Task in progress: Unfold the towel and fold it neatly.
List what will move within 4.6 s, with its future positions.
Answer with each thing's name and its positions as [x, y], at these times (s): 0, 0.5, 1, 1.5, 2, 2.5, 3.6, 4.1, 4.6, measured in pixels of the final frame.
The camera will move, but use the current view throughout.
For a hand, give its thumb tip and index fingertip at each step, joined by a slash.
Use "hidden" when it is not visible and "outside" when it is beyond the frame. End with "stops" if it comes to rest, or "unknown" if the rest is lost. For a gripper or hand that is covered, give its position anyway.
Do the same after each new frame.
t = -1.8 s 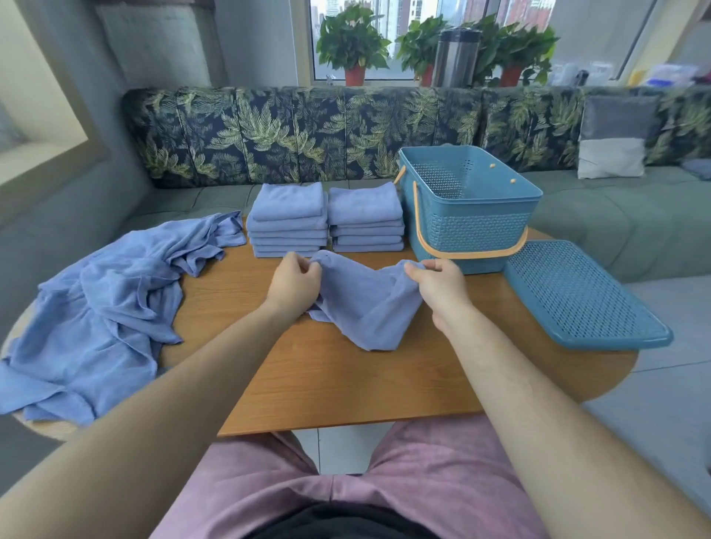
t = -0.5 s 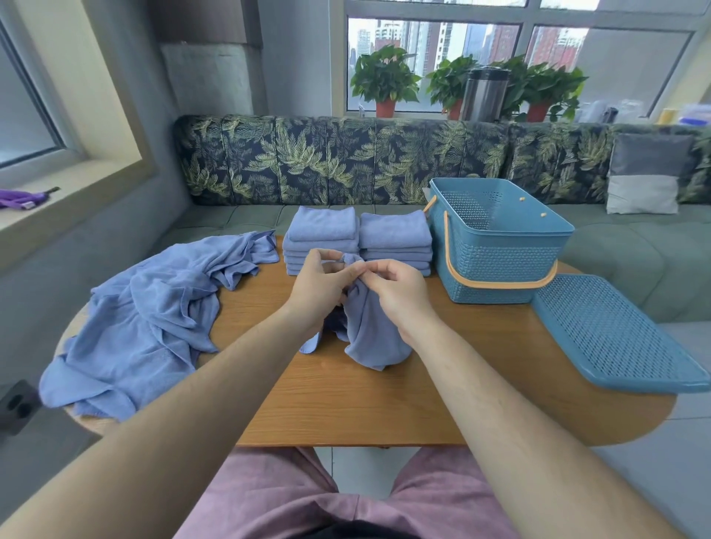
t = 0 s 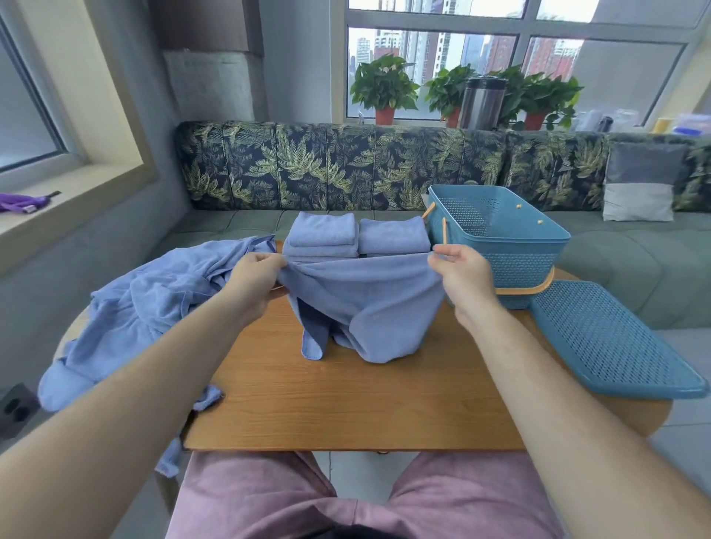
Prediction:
blue yoga fitness towel: [364, 302] [352, 343] [355, 241] [367, 223] [362, 222] [359, 221] [353, 334] [354, 346] [352, 378]
left hand: [286, 265]/[286, 265] [285, 328]/[274, 334] [269, 136]/[263, 130] [256, 109]/[266, 101] [255, 94]/[255, 74] [265, 125]/[260, 126] [285, 340]/[270, 368] [348, 357]/[337, 330] [344, 366]/[337, 338]
right hand: [431, 256]/[435, 248] [420, 346]/[421, 349] [455, 170]/[454, 142] [466, 122]/[458, 98] [485, 121]/[491, 86] [457, 135]/[454, 135] [442, 354]/[439, 369] [366, 361]/[376, 333] [365, 369]/[374, 340]

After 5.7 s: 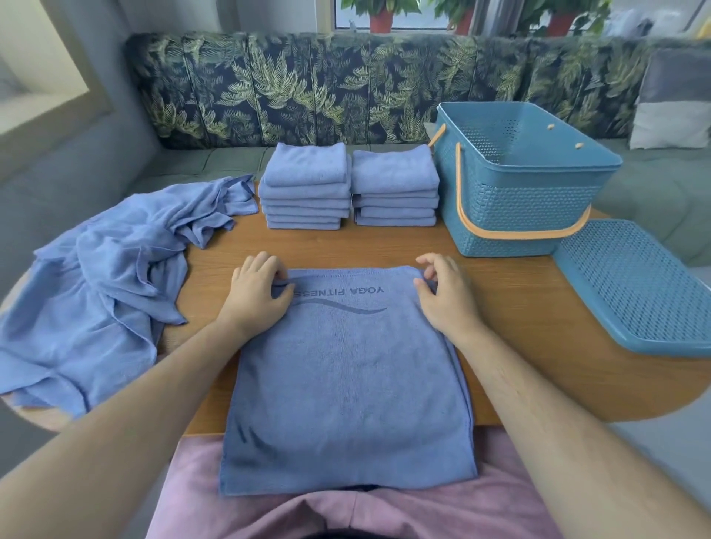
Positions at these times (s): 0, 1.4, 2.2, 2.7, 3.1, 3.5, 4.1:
blue yoga fitness towel: [350, 378] [339, 332] [329, 162] [327, 186] [331, 211] [337, 312] [344, 294]
left hand: [288, 289]/[281, 283] [243, 200]/[251, 195] outside [184, 51]/[176, 53] [208, 198]/[199, 199] [236, 321]/[230, 324] [269, 241]/[266, 248]
right hand: [420, 282]/[418, 268] [435, 210]/[444, 190] outside [479, 59]/[474, 55] [459, 196]/[453, 193] [449, 327]/[447, 327] [426, 254]/[424, 257]

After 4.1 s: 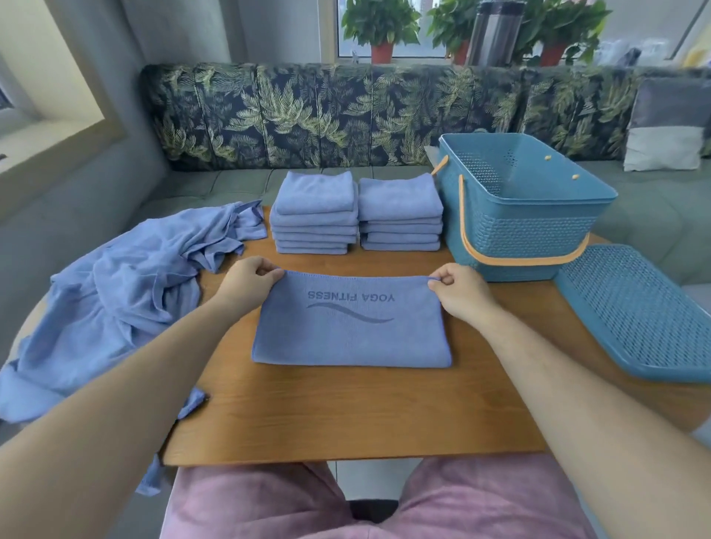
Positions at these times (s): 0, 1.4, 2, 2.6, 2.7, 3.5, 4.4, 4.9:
blue yoga fitness towel: [352, 319] [366, 315] [371, 329] [371, 328] [371, 328] [372, 343] [366, 318] [366, 319]
left hand: [280, 269]/[277, 274] [314, 306]/[311, 284] [344, 392]/[346, 378] [321, 399]/[322, 391] [319, 394]/[320, 388] [319, 393]/[315, 391] [333, 288]/[344, 279] [362, 310]/[357, 284]
right hand: [432, 280]/[429, 283] [325, 339]/[330, 315] [401, 394]/[389, 372] [427, 391]/[413, 374] [427, 390]/[411, 374] [429, 387]/[421, 379] [421, 295]/[400, 294] [384, 310]/[393, 283]

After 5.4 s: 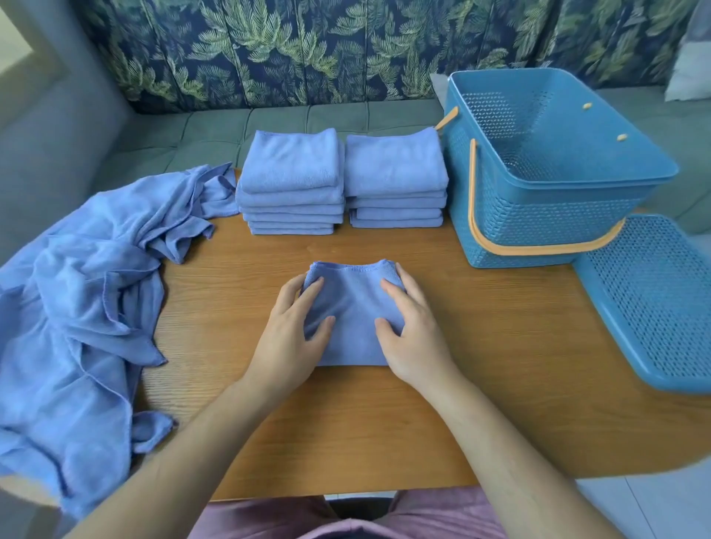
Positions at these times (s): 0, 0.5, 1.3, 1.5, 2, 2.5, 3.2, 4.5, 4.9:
blue yoga fitness towel: [353, 313] [381, 143] [391, 146] [398, 151] stops
blue yoga fitness towel: hidden hidden hidden hidden [97, 286] [95, 288] [221, 320] [291, 367] [312, 382]
left hand: [331, 318]/[318, 282] [354, 142]/[350, 108] [371, 143]/[368, 130] [311, 160]/[315, 153] [75, 282]/[78, 272] [70, 289]/[75, 297] [200, 292]/[202, 290] [233, 347]/[223, 346] [186, 293]/[173, 313]
right hand: [384, 318]/[382, 281] [426, 140]/[419, 98] [390, 143]/[391, 131] [331, 169]/[326, 151] [107, 277]/[98, 252] [113, 252]/[115, 258] [206, 282]/[228, 295] [328, 366]/[322, 346] [384, 297]/[383, 309]

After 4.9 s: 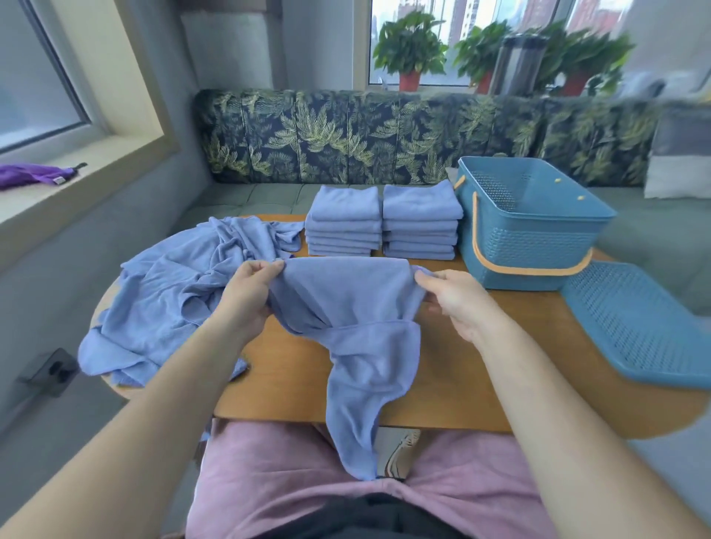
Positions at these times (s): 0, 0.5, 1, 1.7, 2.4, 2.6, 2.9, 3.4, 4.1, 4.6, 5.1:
blue yoga fitness towel: [358, 331] [374, 220] [394, 210] [385, 205] [377, 308] [378, 308] [378, 323] [378, 338] [379, 388] [378, 390] [386, 374]
left hand: [281, 261]/[271, 273] [284, 134]/[286, 131] [276, 104]/[271, 83] [291, 115]/[290, 113] [305, 317]/[305, 321] [305, 316]/[304, 322] [318, 322]/[311, 343] [371, 358]/[365, 323] [359, 337]/[357, 324] [340, 334]/[324, 324] [328, 303]/[316, 309]
right hand: [412, 276]/[411, 287] [471, 135]/[471, 130] [519, 100]/[510, 93] [471, 126]/[465, 125] [455, 335]/[451, 334] [456, 334]/[451, 334] [452, 329]/[460, 358] [389, 359]/[398, 327] [416, 340]/[410, 324] [434, 328]/[434, 327] [451, 309]/[456, 316]

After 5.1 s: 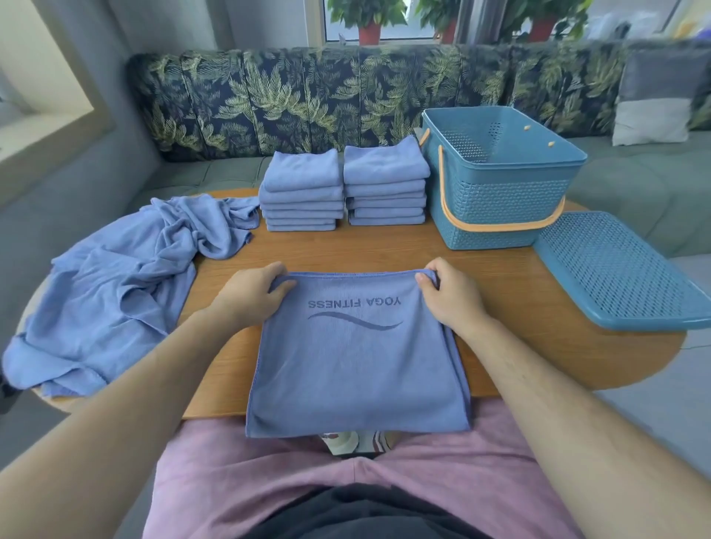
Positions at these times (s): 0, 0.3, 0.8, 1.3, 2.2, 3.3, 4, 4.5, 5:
blue yoga fitness towel: [358, 351] [356, 348] [356, 350] [349, 305] [339, 218] [338, 304] [341, 296] stops
left hand: [290, 282]/[277, 290] [295, 277]/[293, 279] [292, 283]/[287, 281] [273, 222]/[266, 227] [205, 61]/[195, 77] [256, 309]/[256, 311] [274, 261]/[276, 262] [333, 279]/[336, 262] [307, 286]/[300, 266]
right hand: [422, 275]/[428, 283] [423, 275]/[423, 279] [425, 281]/[426, 281] [423, 223]/[428, 219] [470, 47]/[468, 68] [426, 310]/[429, 308] [410, 255]/[416, 267] [349, 271]/[347, 251] [378, 283]/[387, 264]

